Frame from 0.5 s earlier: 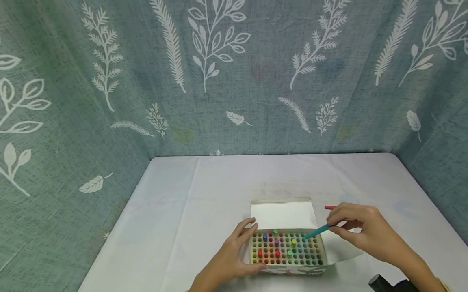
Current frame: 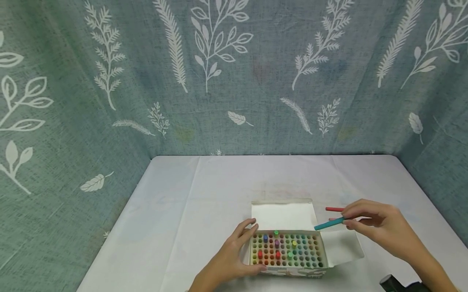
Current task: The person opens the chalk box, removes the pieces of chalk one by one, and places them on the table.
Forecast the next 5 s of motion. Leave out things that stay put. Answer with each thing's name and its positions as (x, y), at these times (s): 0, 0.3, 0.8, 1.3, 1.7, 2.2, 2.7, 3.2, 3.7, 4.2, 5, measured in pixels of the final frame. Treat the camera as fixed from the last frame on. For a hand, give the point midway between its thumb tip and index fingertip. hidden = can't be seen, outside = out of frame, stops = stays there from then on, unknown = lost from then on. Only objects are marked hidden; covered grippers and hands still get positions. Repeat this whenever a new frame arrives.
teal chalk stick: (330, 224) (334, 221) (340, 220) (344, 222) (346, 225) (347, 227) (345, 230) (346, 231) (350, 231) stops
right hand: (336, 220) (340, 217) (344, 216) (349, 220) (351, 221) (349, 225) (347, 229) (348, 231) (346, 221) (336, 215) (301, 228)

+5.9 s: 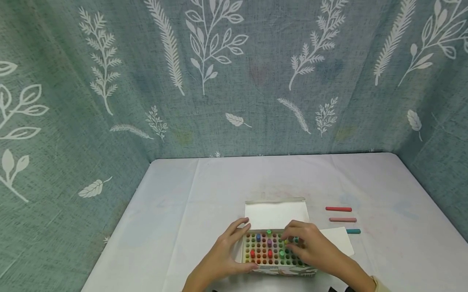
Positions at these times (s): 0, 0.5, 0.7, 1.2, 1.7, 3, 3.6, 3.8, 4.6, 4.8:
yellow chalk stick: (286, 243) (284, 244) (283, 244) (282, 243) (288, 234) (325, 220) (338, 222) (341, 222) (355, 227) (358, 227)
right hand: (273, 243) (272, 246) (270, 246) (270, 242) (282, 228) (329, 215) (343, 215) (347, 215) (361, 221) (364, 223)

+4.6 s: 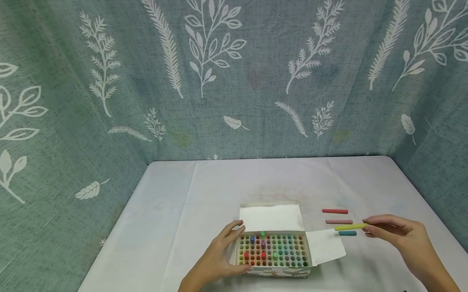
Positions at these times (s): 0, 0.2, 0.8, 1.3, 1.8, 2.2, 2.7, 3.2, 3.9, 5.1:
yellow chalk stick: (351, 227) (353, 228) (356, 234) (351, 242) (350, 249) stops
right hand: (357, 222) (359, 224) (360, 229) (353, 239) (349, 246) (347, 247) (346, 234) (324, 220) (293, 223) (261, 256)

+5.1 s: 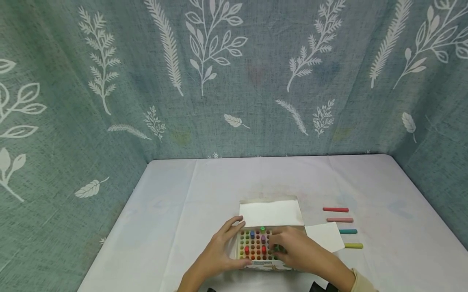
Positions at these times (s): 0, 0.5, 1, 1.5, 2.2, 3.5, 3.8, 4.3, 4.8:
light green chalk stick: (275, 250) (275, 250) (276, 249) (281, 243) (312, 231) (345, 235) (351, 240) (361, 249) (361, 252)
right hand: (262, 253) (261, 253) (265, 245) (277, 239) (314, 227) (349, 231) (357, 235) (364, 242) (362, 248)

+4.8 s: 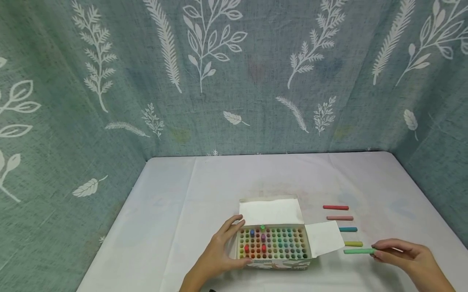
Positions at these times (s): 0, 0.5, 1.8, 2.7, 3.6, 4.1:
light green chalk stick: (360, 251) (354, 253) (352, 257) (355, 261) stops
right hand: (362, 247) (355, 249) (354, 258) (343, 229) (287, 234) (259, 245)

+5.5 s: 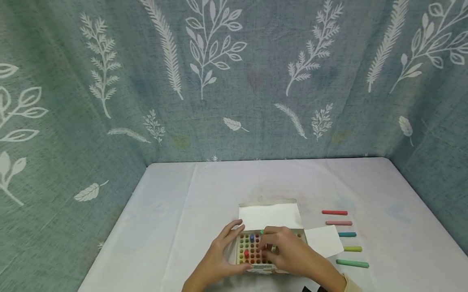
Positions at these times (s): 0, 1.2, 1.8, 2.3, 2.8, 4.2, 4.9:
red chalk stick: (264, 252) (303, 226) (335, 215) (350, 210) (356, 210) (367, 214) (369, 215)
right hand: (251, 253) (307, 221) (339, 210) (354, 205) (359, 205) (368, 212) (372, 210)

